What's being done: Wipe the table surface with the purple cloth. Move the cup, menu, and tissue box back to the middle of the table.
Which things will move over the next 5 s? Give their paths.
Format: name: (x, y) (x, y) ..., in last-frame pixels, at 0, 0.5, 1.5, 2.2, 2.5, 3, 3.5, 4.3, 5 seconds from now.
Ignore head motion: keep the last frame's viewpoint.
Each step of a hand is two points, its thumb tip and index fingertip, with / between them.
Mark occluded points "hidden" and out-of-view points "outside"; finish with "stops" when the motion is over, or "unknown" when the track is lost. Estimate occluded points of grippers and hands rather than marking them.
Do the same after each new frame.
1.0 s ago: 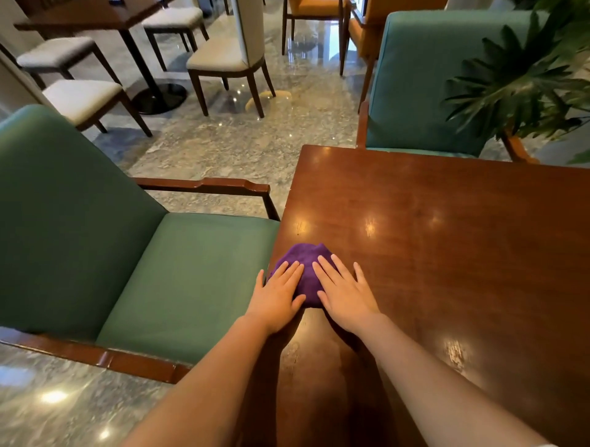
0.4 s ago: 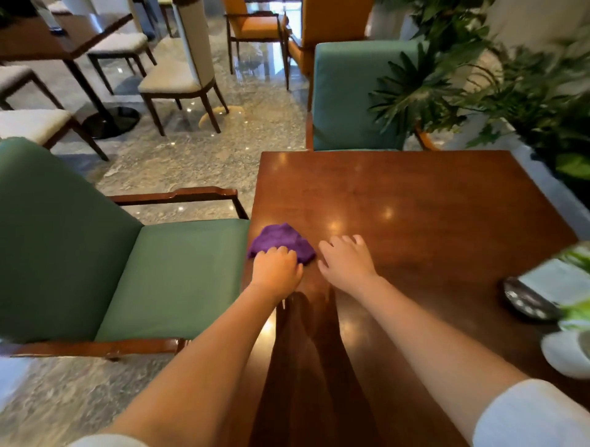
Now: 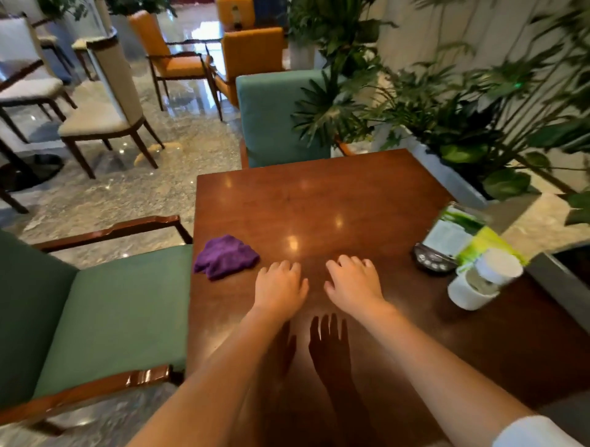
white lidded cup: (483, 279) (483, 279) (455, 276) (316, 242) (301, 245) stops
clear menu stand with black base: (448, 239) (448, 239) (448, 239) (448, 239) (448, 239) (448, 239) (448, 239) (437, 239) (353, 234)
left hand: (309, 275)/(300, 269) (414, 284)/(397, 263) (405, 335)/(386, 308) (407, 338)/(384, 311) (405, 334)/(383, 309) (405, 334)/(384, 308) (405, 338)/(385, 309) (407, 335)/(386, 307) (408, 339)/(383, 313)
right hand: (328, 277)/(331, 267) (465, 274)/(465, 257) (473, 276)/(457, 254) (320, 237)/(308, 219) (305, 243)/(294, 229) (310, 249)/(298, 227) (446, 228)/(441, 205) (447, 216)/(442, 213) (358, 208)/(354, 207)

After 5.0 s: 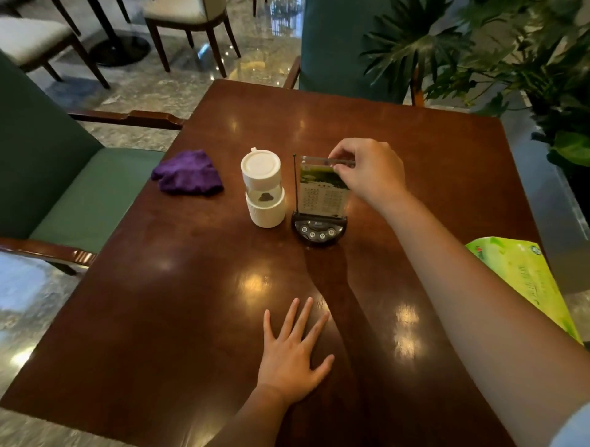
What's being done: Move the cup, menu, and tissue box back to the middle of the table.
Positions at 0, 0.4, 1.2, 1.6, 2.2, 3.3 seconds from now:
yellow-green tissue pack: (523, 281) (523, 281) (523, 281) (520, 298) (434, 281) (392, 226)
right hand: (334, 161)/(328, 159) (329, 156)/(323, 154) (396, 246)/(408, 211) (480, 301)/(526, 255) (438, 314)/(438, 266) (381, 252)/(378, 197)

